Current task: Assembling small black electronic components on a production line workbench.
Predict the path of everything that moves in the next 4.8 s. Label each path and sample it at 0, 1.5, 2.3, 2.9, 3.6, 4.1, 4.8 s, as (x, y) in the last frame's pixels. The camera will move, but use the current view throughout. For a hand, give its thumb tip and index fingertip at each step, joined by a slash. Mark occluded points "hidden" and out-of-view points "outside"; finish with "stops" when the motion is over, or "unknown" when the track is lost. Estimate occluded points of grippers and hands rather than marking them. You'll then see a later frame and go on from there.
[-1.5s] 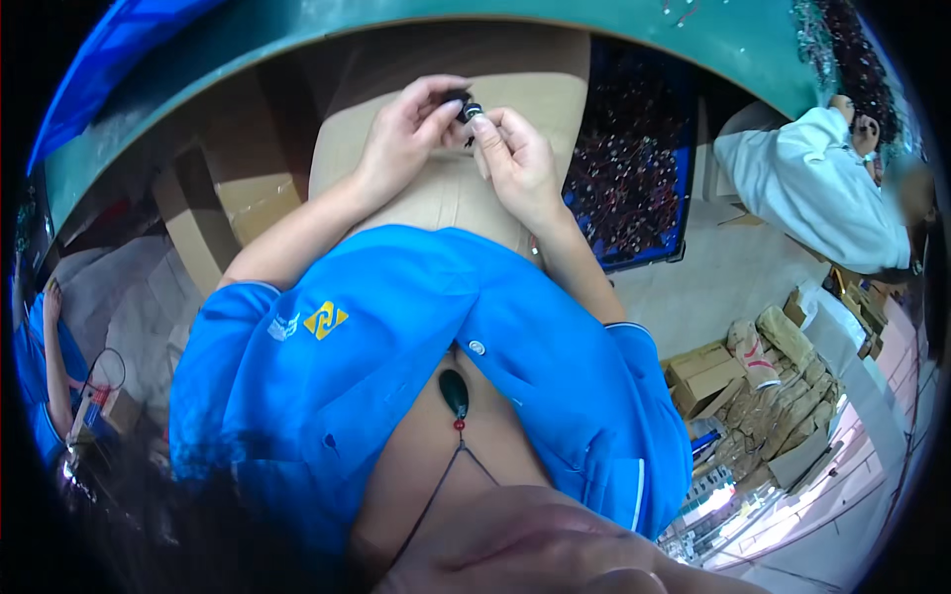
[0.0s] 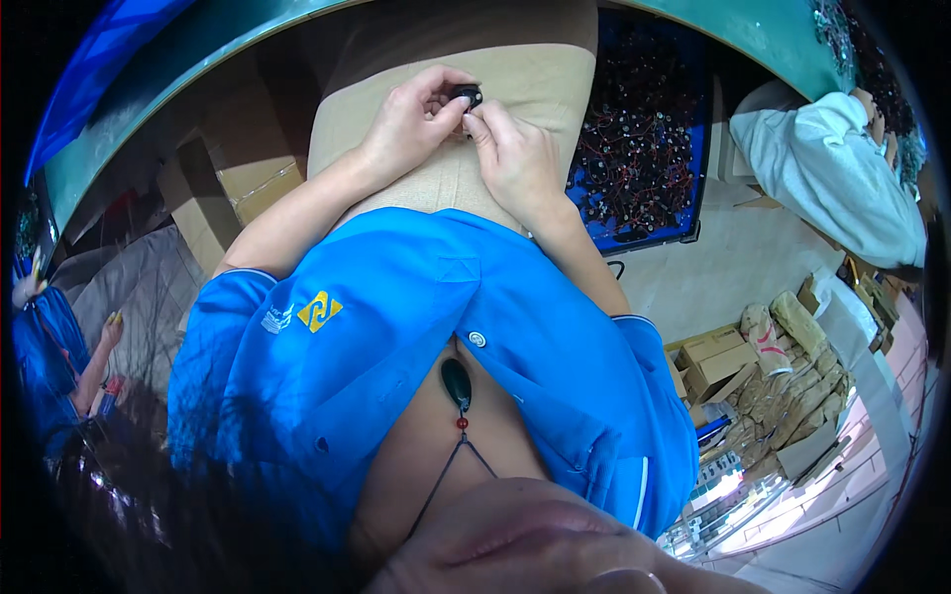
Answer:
black plastic ring housing: hidden outside outside (455, 98) (463, 97) (467, 90) (460, 87)
left hand: (461, 101)/(472, 83) outside outside (447, 94)/(466, 80) (458, 100)/(473, 81) (457, 96)/(472, 73) (454, 105)/(466, 79)
right hand: (473, 123)/(476, 124) outside unknown

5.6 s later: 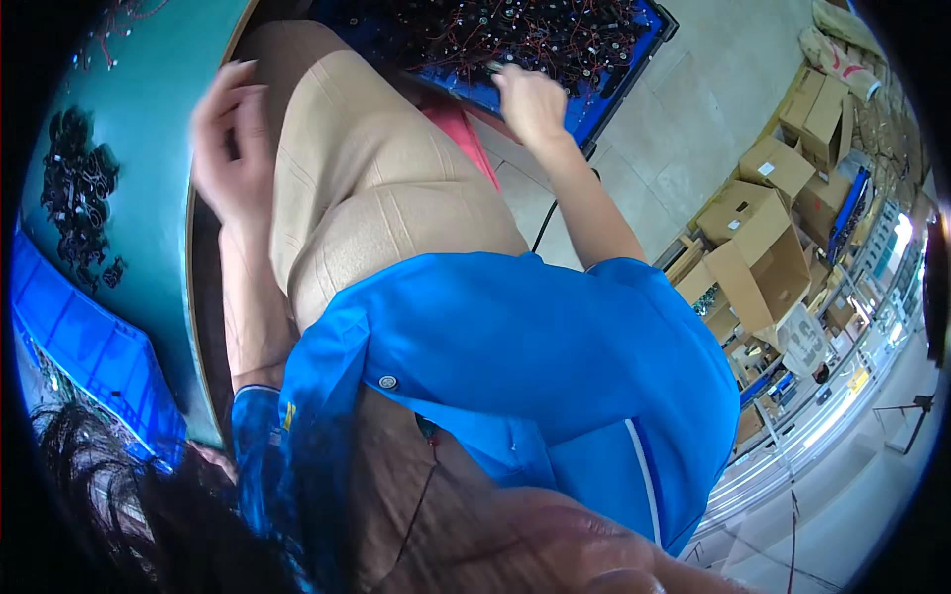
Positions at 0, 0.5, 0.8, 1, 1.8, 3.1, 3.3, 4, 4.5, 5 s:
left hand: (267, 98)/(249, 69) (188, 99)/(189, 82) (180, 78)/(183, 60) (184, 63)/(190, 45) (174, 82)/(182, 57) (183, 58)/(192, 37) (185, 56)/(191, 37) (273, 41)/(269, 38) (98, 175)/(85, 180) (146, 188)/(132, 185)
right hand: (493, 80)/(503, 79) (456, 28)/(451, 16) (520, 78)/(515, 68) (552, 105)/(550, 97) outside (406, 44)/(411, 26) (420, 48)/(419, 26) (480, 45)/(474, 33) (339, 32)/(318, 32) (260, 4)/(242, 7)

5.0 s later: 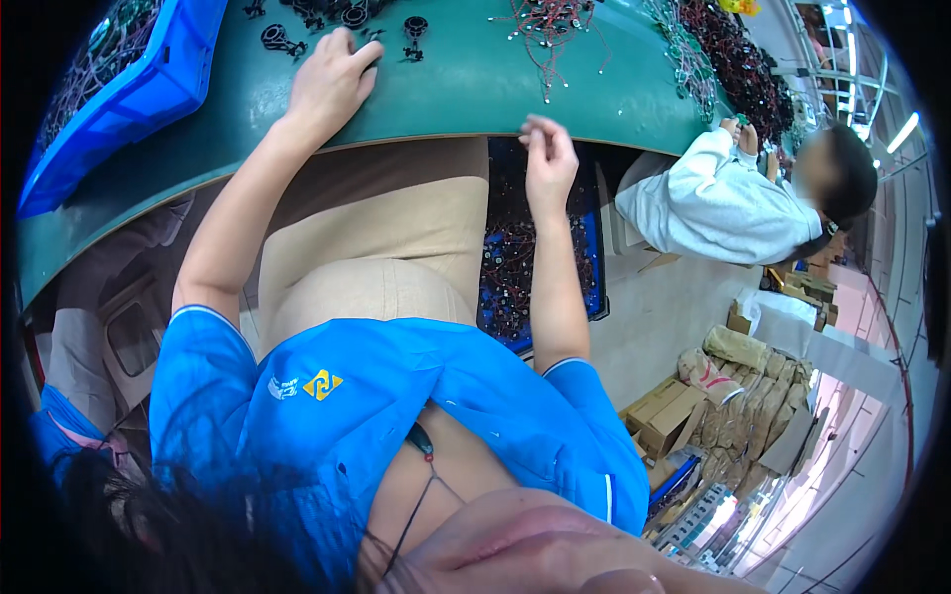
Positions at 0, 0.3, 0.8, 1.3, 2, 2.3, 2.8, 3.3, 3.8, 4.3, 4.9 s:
black plastic ring housing: (361, 49) (340, 93) (334, 61) (341, 92) (378, 255) (376, 247) (389, 265) (394, 248) (393, 238) (406, 237) (421, 235)
small round component with red wire: hidden hidden hidden (580, 22) (405, 246) (400, 237) (394, 261) (396, 264) (398, 244) (410, 245) (424, 246)
left hand: (364, 68)/(372, 52) (342, 93)/(350, 77) (333, 86)/(345, 69) (332, 99)/(344, 83) (376, 257)/(388, 240) (370, 252)/(387, 232) (409, 262)/(431, 251) (386, 246)/(405, 228) (390, 248)/(399, 225) (392, 255)/(400, 228) (414, 241)/(422, 221)
right hand: (536, 133)/(531, 120) (583, 57)/(582, 50) (576, 24)/(582, 26) (587, 31)/(592, 21) (409, 248)/(405, 241) (406, 250)/(403, 245) (401, 257)/(406, 228) (406, 269)/(409, 264) (403, 260)/(402, 260) (404, 260)/(405, 260) (428, 254)/(430, 252)

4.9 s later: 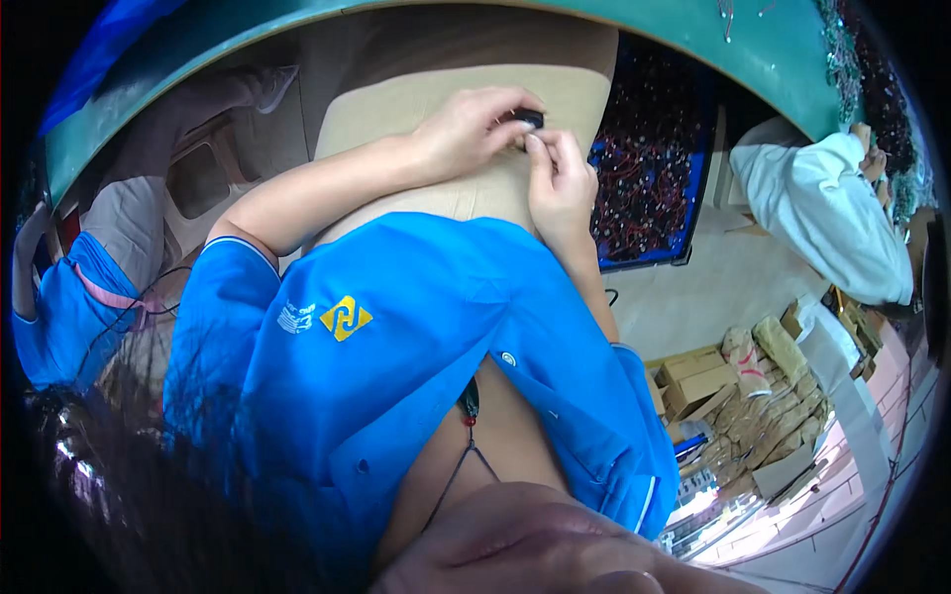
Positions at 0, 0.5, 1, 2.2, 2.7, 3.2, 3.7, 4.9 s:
black plastic ring housing: hidden hidden hidden (496, 127) (492, 105) (502, 101) (503, 102) (566, 112)
small round component with red wire: hidden hidden hidden hidden (563, 46) (512, 94) (510, 112) (575, 113)
left hand: (517, 124)/(531, 105) outside outside (492, 129)/(520, 114) (488, 94)/(505, 77) (489, 95)/(507, 81) (497, 105)/(508, 88) (525, 85)/(536, 58)
right hand: (531, 144)/(533, 142) (690, 161)/(700, 163) (738, 39)/(737, 37) (778, 10)/(783, 9) (572, 53)/(567, 53) (515, 112)/(516, 114) (510, 129)/(515, 128) (567, 136)/(573, 136)

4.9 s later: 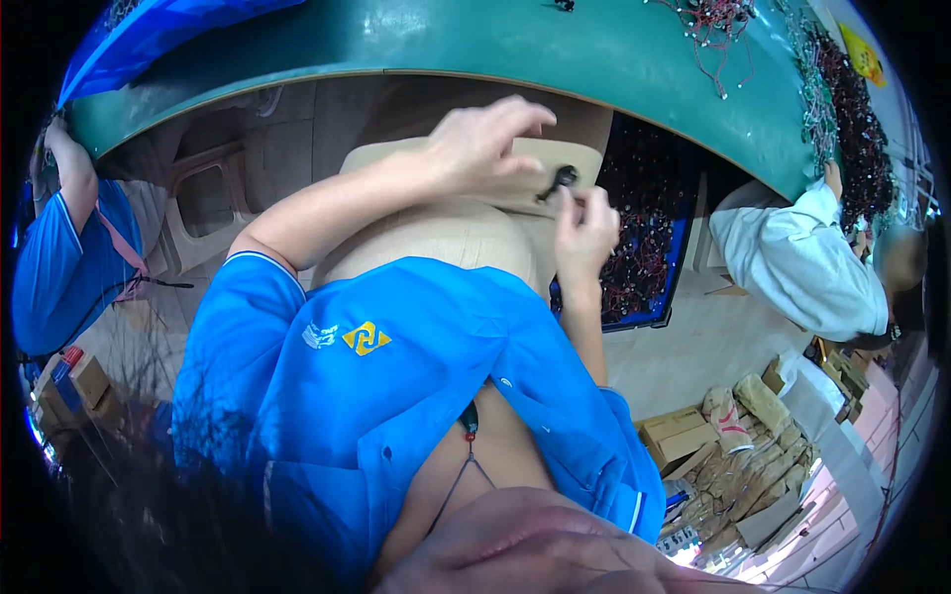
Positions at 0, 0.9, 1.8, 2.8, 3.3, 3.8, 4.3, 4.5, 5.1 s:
black plastic ring housing: (563, 4) outside (505, 14) (507, 13) (509, 13) (497, 18) (496, 113) (501, 128) (506, 143)
small round component with red wire: hidden hidden hidden hidden hidden (601, 39) (517, 114) (510, 132) (510, 151)
left hand: (528, 154)/(539, 130) (542, 4)/outside (519, 27)/(516, 4) (522, 24)/(518, 2) (517, 25)/(518, 1) (515, 30)/(527, 10) (480, 108)/(498, 88) (494, 133)/(508, 108) (504, 154)/(516, 129)
right hand: (559, 201)/(564, 202) (715, 65)/(716, 63) (703, 21)/(705, 20) (713, 54)/(714, 51) (701, 37)/(701, 32) (611, 42)/(617, 39) (514, 132)/(515, 134) (506, 152)/(505, 155) (513, 164)/(518, 169)

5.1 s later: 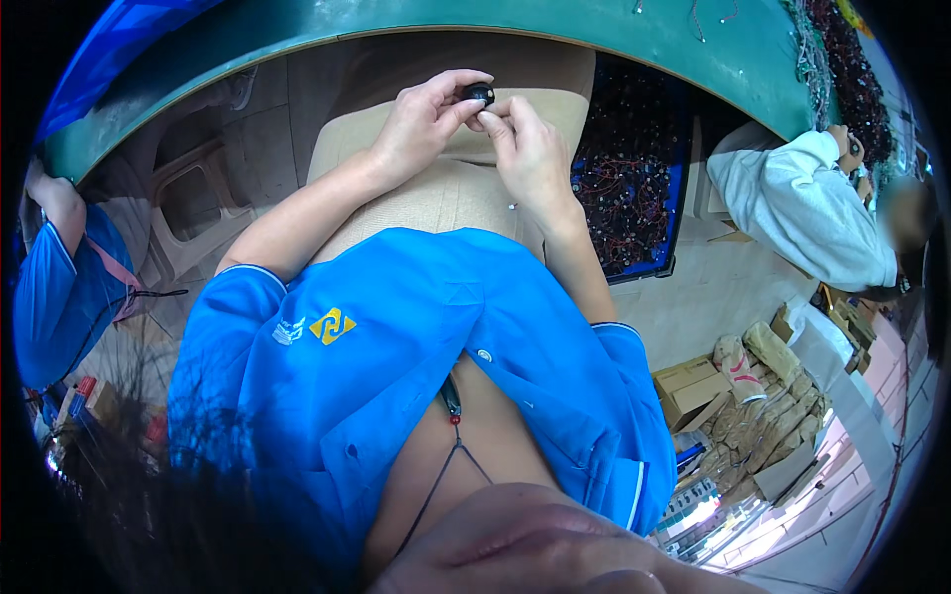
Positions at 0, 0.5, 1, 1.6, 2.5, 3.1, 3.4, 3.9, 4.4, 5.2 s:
small round component with red wire: hidden hidden hidden hidden hidden hidden hidden outside outside (465, 26)
left hand: (476, 109)/(488, 81) (476, 109)/(490, 88) outside outside outside outside outside outside outside outside
right hand: (487, 118)/(493, 122) (496, 132)/(499, 134) (623, 166)/(630, 163) (645, 44)/(645, 41) outside outside outside outside outside (473, 36)/(468, 30)

